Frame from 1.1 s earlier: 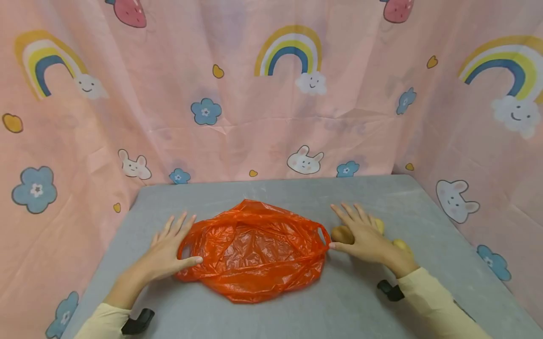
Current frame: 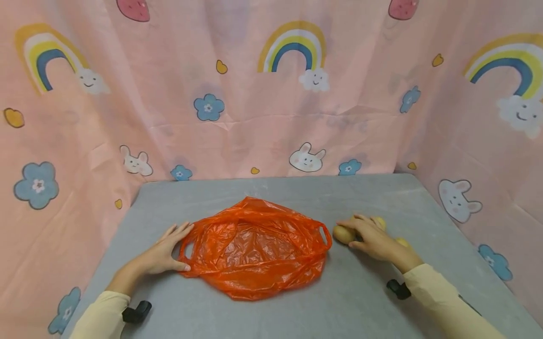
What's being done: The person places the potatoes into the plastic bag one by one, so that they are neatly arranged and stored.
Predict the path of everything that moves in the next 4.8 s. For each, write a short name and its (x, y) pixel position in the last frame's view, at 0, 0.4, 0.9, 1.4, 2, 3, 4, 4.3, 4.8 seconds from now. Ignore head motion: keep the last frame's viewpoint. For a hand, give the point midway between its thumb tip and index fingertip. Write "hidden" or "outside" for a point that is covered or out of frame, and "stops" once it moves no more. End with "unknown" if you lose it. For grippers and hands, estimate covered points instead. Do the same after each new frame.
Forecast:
round yellow-brown potato: (344, 234) (345, 233) (340, 222) (324, 217) (301, 217) (253, 217) (223, 233) (220, 238) (217, 242)
right hand: (349, 233) (350, 233) (345, 221) (329, 218) (307, 217) (260, 218) (231, 235) (229, 239) (226, 242)

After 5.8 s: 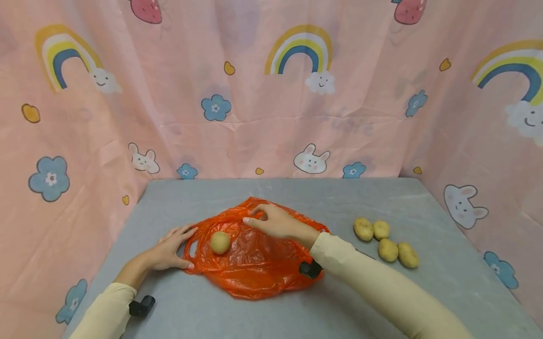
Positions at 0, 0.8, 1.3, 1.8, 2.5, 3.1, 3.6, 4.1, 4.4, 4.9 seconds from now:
yellow potato with dark spots: (364, 229) (364, 229) (364, 229) (364, 229) (361, 228) (358, 219) (348, 212) (333, 213) (314, 219) (285, 244)
right hand: (255, 217) (301, 200) (335, 201) (362, 218) (364, 226) (361, 216) (351, 210) (336, 211) (318, 220) (289, 243)

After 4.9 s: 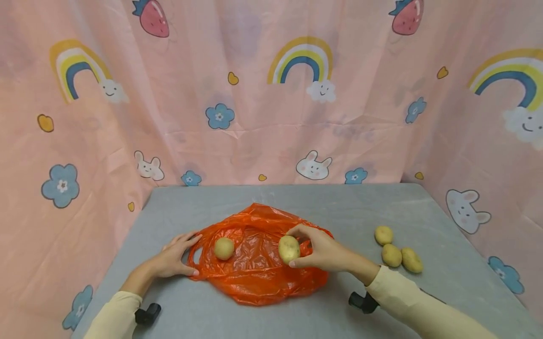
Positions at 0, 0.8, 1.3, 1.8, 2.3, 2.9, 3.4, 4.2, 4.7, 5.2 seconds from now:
yellow potato with dark spots: (289, 250) (252, 241) (245, 248) stops
right hand: (293, 249) (258, 242) (252, 247) (252, 249) (251, 249) (251, 247) (259, 237) (288, 222) (309, 214) (334, 213)

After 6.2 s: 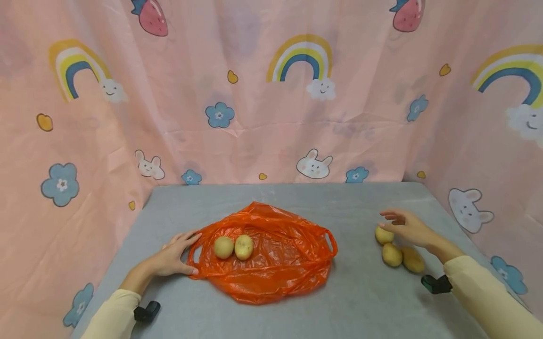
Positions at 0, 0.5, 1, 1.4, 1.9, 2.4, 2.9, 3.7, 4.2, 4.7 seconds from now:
small pale yellow potato: (384, 234) (384, 234) (384, 233) (384, 233) (384, 227) (373, 219) (357, 217) (338, 218) (321, 223) (304, 229)
right hand: (384, 218) (389, 231) (389, 230) (388, 230) (387, 225) (376, 216) (361, 216) (341, 216) (325, 222) (309, 228)

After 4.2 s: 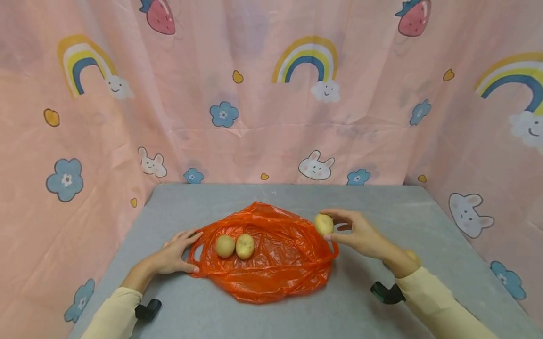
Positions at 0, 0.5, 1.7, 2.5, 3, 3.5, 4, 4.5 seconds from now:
small pale yellow potato: (323, 224) (307, 230) (270, 251) (264, 248) stops
right hand: (327, 223) (311, 229) (275, 249) (269, 247) (267, 246) (267, 247) (268, 246) (271, 243)

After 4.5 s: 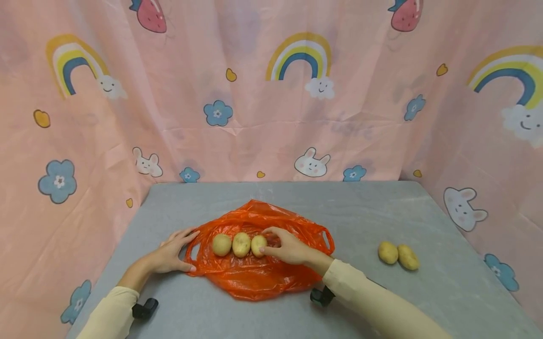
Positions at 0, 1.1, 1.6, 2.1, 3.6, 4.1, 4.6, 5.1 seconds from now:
right hand: (268, 241) (306, 226) (328, 223) (352, 217) (393, 237) (389, 248) (389, 248) (390, 243)

